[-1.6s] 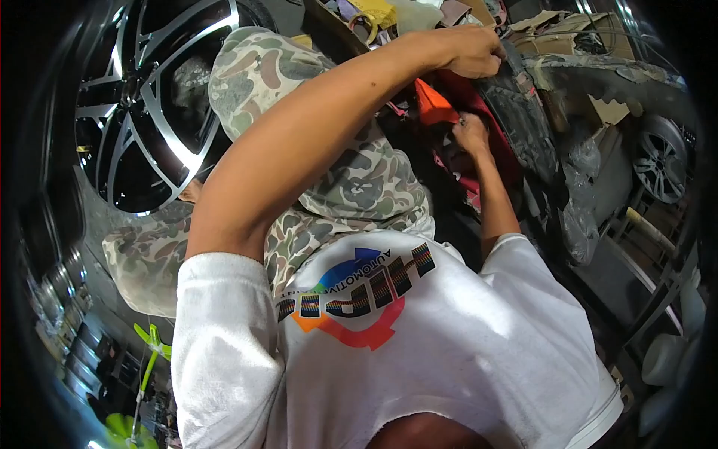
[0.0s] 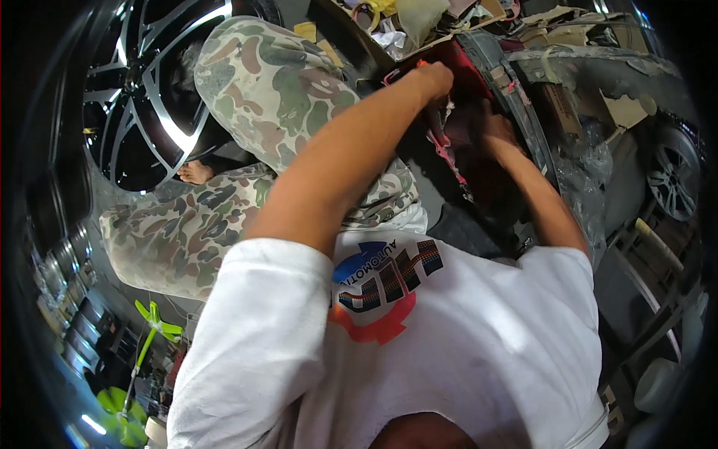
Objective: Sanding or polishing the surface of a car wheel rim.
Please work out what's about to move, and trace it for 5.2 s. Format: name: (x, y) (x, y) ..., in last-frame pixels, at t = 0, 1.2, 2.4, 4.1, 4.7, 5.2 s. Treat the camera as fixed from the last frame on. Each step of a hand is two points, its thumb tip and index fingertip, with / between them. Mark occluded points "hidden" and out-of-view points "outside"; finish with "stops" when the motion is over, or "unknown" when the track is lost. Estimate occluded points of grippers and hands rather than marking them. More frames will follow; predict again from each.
small orange pouch: (435, 103) outside (315, 33) (327, 45) (330, 52) (330, 50)
dark bag with red lining: (488, 126) (455, 126) hidden hidden hidden hidden
left hand: (435, 87)/(436, 84) outside/(335, 2) (307, 55)/(278, 43) (317, 62)/(328, 64) (327, 72)/(326, 73) (325, 76)/(325, 75)
right hand: (477, 132)/(478, 106) (413, 17)/(435, 8) (331, 30)/(335, 29) (336, 73)/(334, 63) (332, 60)/(333, 43) (338, 67)/(334, 53)

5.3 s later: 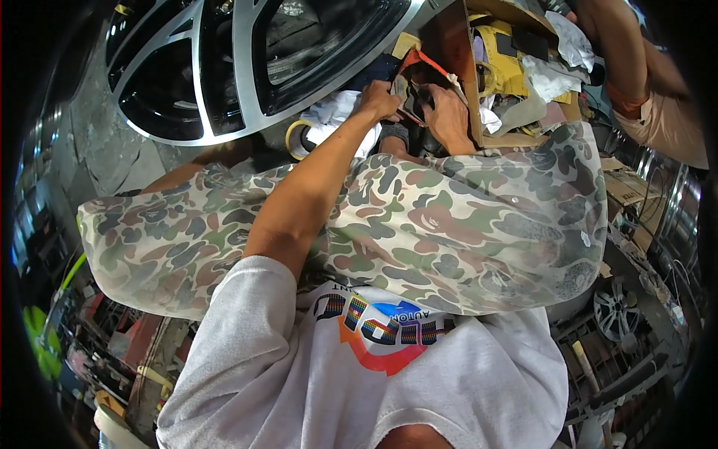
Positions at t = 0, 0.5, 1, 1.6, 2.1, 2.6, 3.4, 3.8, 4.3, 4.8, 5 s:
small orange pouch: (424, 79) (422, 82) (427, 76) (420, 71) (404, 100) stops
folded grey sandpaper: hidden hidden (424, 91) (445, 82) (453, 85) (572, 70) outside stops
left hand: (401, 98)/(399, 96) (398, 98)/(396, 97) (402, 97)/(399, 94) (411, 94)/(405, 69) (452, 83)/(440, 87) (529, 85)/(517, 91) (247, 304)/(242, 275) (218, 293)/(224, 275) (228, 285)/(214, 286) (234, 293)/(213, 297) (237, 291)/(213, 292)
right hand: (423, 104)/(426, 87) (427, 103)/(431, 92) (439, 94)/(441, 89) (454, 92)/(452, 89) (467, 90)/(463, 88) (574, 59)/(557, 40) outside outside outside outside outside

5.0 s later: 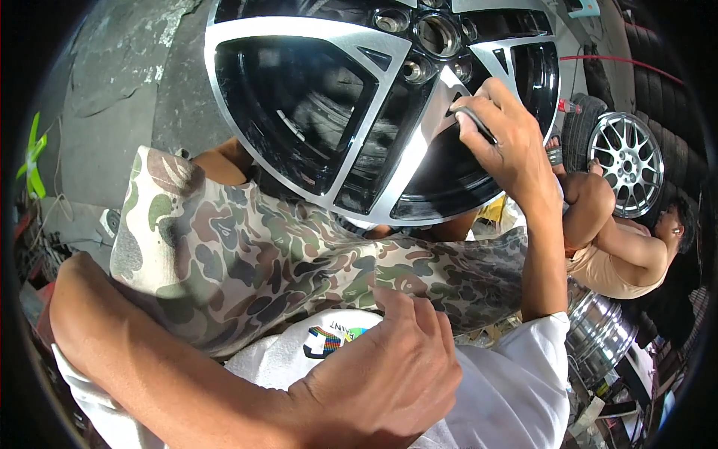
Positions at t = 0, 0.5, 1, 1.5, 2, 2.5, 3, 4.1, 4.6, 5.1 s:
black and silver alloy wheel rim: (387, 90) (387, 90) (397, 67) (393, 48) (383, 74) (378, 82) (388, 63) (374, 80) (371, 114) (352, 133)
folded grey sandpaper: (476, 125) (543, 142) (555, 182) (481, 178) (505, 173) (512, 160) (511, 148) (521, 172) (419, 188) (384, 168)
left hand: (394, 358)/(352, 357) (383, 312)/(385, 290) (290, 32)/outside (285, 49)/outside (308, 75)/(290, 6) (319, 99)/(293, 22) (326, 93)/(298, 19) (311, 126)/(285, 61) (281, 32)/(257, 4) (298, 361)/(296, 319)
right hand: (464, 121)/(463, 105) (522, 123)/(521, 111) (548, 171)/(543, 167) (494, 173)/(479, 161) (518, 171)/(501, 157) (529, 159)/(519, 147) (530, 148)/(521, 136) (528, 168)/(522, 160) (408, 182)/(421, 169) (377, 169)/(368, 150)

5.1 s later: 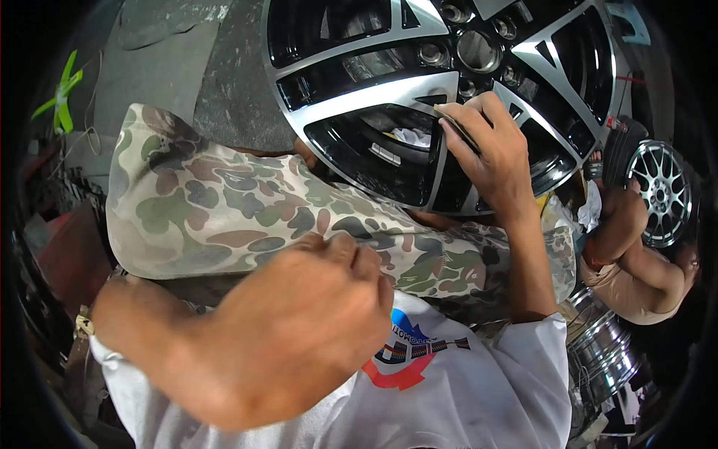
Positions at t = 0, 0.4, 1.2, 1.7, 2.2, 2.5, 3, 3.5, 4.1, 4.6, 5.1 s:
folded grey sandpaper: (459, 131) (456, 128) (457, 126) (442, 119) (504, 114) (482, 135) (472, 128) (468, 121) (472, 119) (463, 122) (448, 120)
left hand: (340, 327)/(348, 276) (343, 303)/(348, 279) (353, 301)/(352, 279) (353, 303)/(350, 280) (351, 312)/(344, 280) (352, 312)/(348, 276) (353, 316)/(348, 280) (352, 316)/(349, 285) (355, 312)/(354, 287) (348, 312)/(348, 290) (354, 322)/(348, 301)
right hand: (450, 132)/(447, 109) (449, 136)/(443, 108) (446, 129)/(442, 106) (430, 119)/(429, 102) (477, 108)/(488, 103) (467, 133)/(479, 128) (454, 120)/(456, 106) (449, 115)/(453, 101) (452, 115)/(457, 101) (452, 118)/(449, 100) (453, 127)/(443, 105)

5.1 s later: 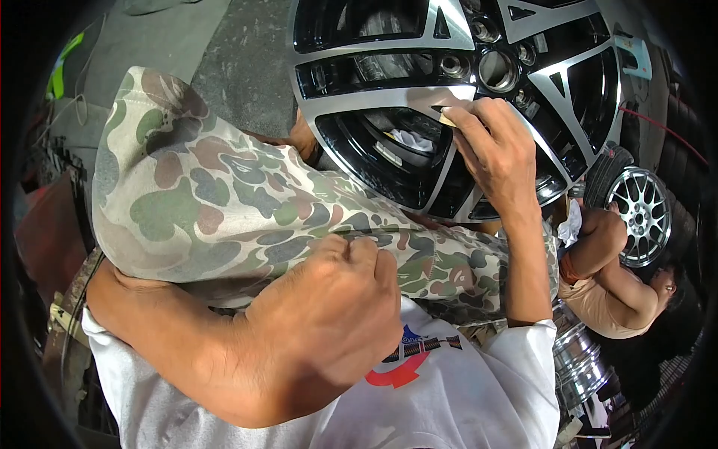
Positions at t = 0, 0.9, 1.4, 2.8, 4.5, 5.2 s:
folded grey sandpaper: (458, 128) (469, 129) (490, 149) (483, 159) (459, 140) (468, 138)
right hand: (460, 135)/(456, 113) (461, 133)/(462, 111) (477, 139)/(487, 129) (465, 147)/(483, 140) (448, 140)/(454, 118) (457, 130)/(461, 116)

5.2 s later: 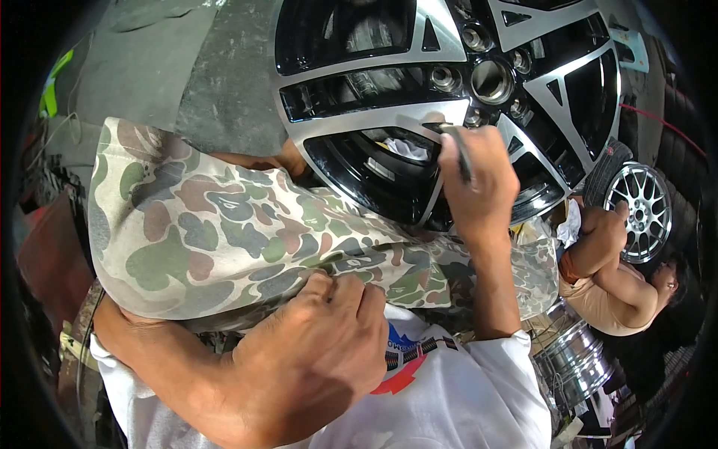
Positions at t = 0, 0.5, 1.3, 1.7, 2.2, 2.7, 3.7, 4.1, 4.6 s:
right hand: (448, 143)/(451, 129) (448, 166)/(448, 134) (447, 164)/(449, 133) (443, 157)/(446, 129) (446, 156)/(449, 129) (454, 153)/(456, 132) (442, 146)/(444, 128) (440, 140)/(443, 126) (450, 143)/(456, 129)

